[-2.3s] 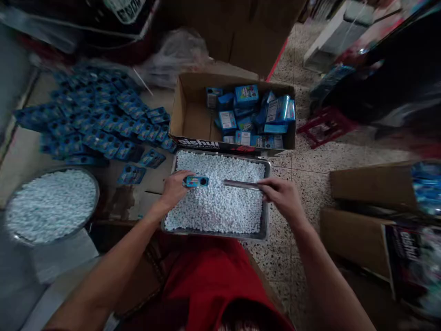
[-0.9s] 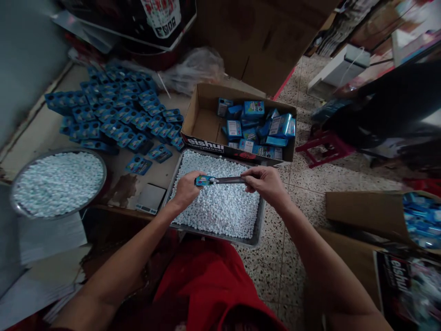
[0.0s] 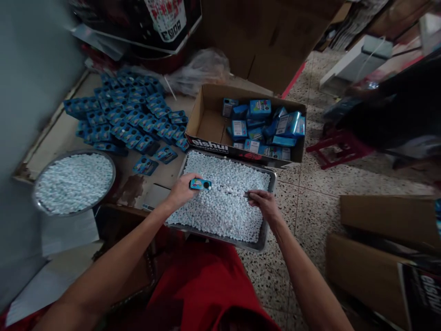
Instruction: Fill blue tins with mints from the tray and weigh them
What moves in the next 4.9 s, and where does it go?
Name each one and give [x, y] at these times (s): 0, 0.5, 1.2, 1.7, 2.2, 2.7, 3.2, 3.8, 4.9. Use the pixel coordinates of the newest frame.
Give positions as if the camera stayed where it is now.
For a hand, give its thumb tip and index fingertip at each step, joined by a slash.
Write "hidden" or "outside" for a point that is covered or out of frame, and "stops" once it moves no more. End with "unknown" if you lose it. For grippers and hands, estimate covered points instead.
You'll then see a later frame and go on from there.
long narrow metal scoop: [236, 193] [239, 185] [262, 200] [233, 195] [231, 184] [239, 188] [240, 195] [230, 188] [265, 207]
blue mint tin: [201, 185] [209, 187] [210, 186] [195, 183] [206, 184] [203, 184] [197, 184] [203, 188] [153, 165]
left hand: [198, 190]/[201, 182] [206, 193]/[212, 185] [212, 193]/[213, 183] [196, 188]/[195, 180] [203, 190]/[208, 181] [206, 191]/[207, 182] [201, 191]/[200, 180] [201, 195]/[205, 184] [159, 171]/[152, 163]
right hand: [251, 194]/[249, 193] [249, 182]/[245, 183] [272, 200]/[271, 200] [245, 195]/[245, 195] [244, 180]/[242, 180] [259, 191]/[256, 188] [249, 196]/[249, 196] [243, 186]/[241, 184] [276, 212]/[277, 211]

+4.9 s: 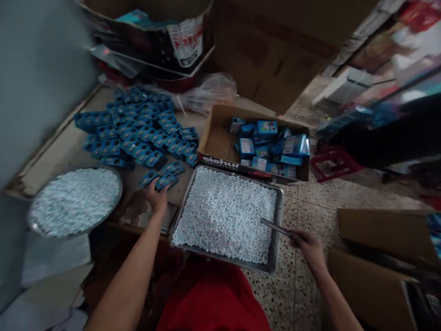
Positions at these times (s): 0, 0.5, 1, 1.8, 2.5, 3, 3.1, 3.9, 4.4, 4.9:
long narrow metal scoop: [277, 228] [242, 211] [243, 216] [242, 204] [266, 214] [239, 215] [245, 214] [245, 205] [244, 210] [244, 209]
blue mint tin: hidden [250, 147] [235, 143] [216, 199] [222, 195] [211, 202] [209, 201] [220, 202] [209, 204] [216, 206]
left hand: [169, 188]/[162, 180] [250, 159]/[252, 143] [235, 157]/[231, 135] [213, 200]/[223, 191] [219, 204]/[231, 197] [200, 197]/[213, 197] [202, 199]/[212, 197] [217, 206]/[221, 201] [211, 207]/[213, 199] [216, 207]/[220, 202]
right hand: [289, 235]/[288, 233] [244, 205]/[242, 207] [259, 222]/[254, 222] [258, 208]/[255, 206] [278, 220]/[272, 218] [253, 217]/[250, 218] [259, 217]/[256, 217] [260, 204]/[253, 203] [252, 209]/[251, 210] [264, 209]/[261, 207]

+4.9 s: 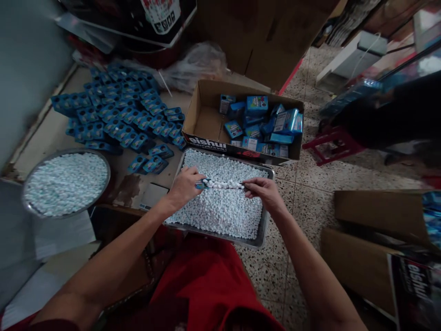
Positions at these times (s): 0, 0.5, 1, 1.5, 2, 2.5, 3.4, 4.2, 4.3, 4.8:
long narrow metal scoop: [227, 186] [229, 183] [249, 197] [232, 191] [227, 186] [255, 202] [228, 180] [240, 201] [244, 198] [244, 195]
blue mint tin: [201, 185] [206, 184] [204, 189] [198, 187] [206, 187] [198, 185] [201, 180] [178, 175] [166, 170] hidden
left hand: [200, 186]/[205, 181] [203, 186]/[208, 180] [205, 192]/[208, 183] [196, 191]/[200, 183] [202, 189]/[207, 184] [201, 189]/[201, 180] [200, 180]/[205, 176] [180, 177]/[181, 169] [171, 173]/[165, 165] [178, 147]/[173, 139]
right hand: [245, 185]/[244, 184] [244, 183]/[236, 181] [257, 197]/[257, 198] [249, 193]/[248, 192] [240, 185]/[233, 184] [269, 204]/[269, 204] [243, 181]/[241, 180] [254, 204]/[254, 203] [258, 203]/[258, 202] [251, 196]/[249, 198]

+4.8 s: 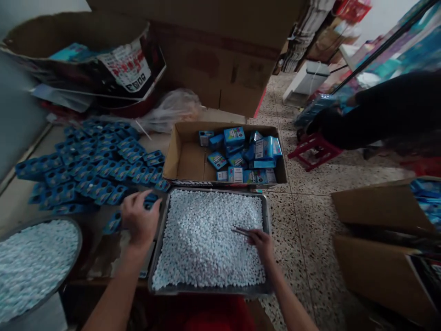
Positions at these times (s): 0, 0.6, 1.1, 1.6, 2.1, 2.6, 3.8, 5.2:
long narrow metal scoop: [243, 232] [228, 234] [227, 223] [210, 231] [233, 229] [218, 225] [231, 228] [233, 229]
blue mint tin: [217, 160] [214, 159] [190, 208] [197, 224] [183, 230] [183, 229] [182, 228] [182, 237]
left hand: [161, 196]/[154, 189] [212, 170]/[214, 153] [191, 215]/[185, 192] [201, 229]/[193, 214] [186, 234]/[180, 224] [180, 233]/[183, 222] [182, 233]/[181, 223] [185, 242]/[183, 230]
right hand: [249, 233]/[248, 233] [245, 235]/[242, 235] [250, 226]/[248, 222] [217, 230]/[210, 231] [240, 229]/[239, 228] [236, 226]/[236, 223] [234, 225]/[233, 226] [245, 230]/[246, 229]

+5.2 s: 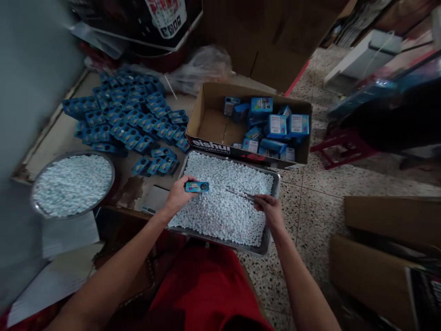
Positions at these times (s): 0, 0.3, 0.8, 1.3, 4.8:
long narrow metal scoop: [242, 194] [230, 188] [237, 192] [260, 209] [257, 186]
left hand: [199, 192]/[197, 183] [202, 192]/[205, 183] [205, 195]/[205, 185] [199, 194]/[197, 183] [228, 127]/[223, 123]
right hand: [253, 196]/[253, 196] [249, 189]/[246, 188] [256, 194]/[252, 192] [271, 210]/[270, 209] [260, 185]/[259, 186]

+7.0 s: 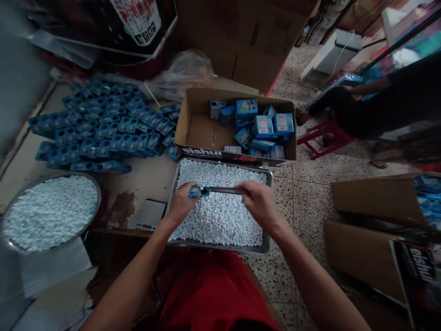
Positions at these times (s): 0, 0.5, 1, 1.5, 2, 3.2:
long narrow metal scoop: [226, 190] [224, 169] [250, 186] [225, 188] [217, 187] [218, 193]
blue mint tin: [198, 191] [183, 192] [185, 188] [191, 187] [195, 191] [191, 199]
left hand: [198, 195]/[197, 184] [188, 197]/[180, 189] [189, 193]/[183, 184] [190, 191]/[191, 184] [193, 193]/[196, 187] [190, 203]/[193, 194]
right hand: [240, 189]/[232, 189] [238, 179]/[230, 177] [257, 187]/[254, 187] [241, 189]/[240, 189] [233, 187]/[226, 187] [234, 190]/[233, 189]

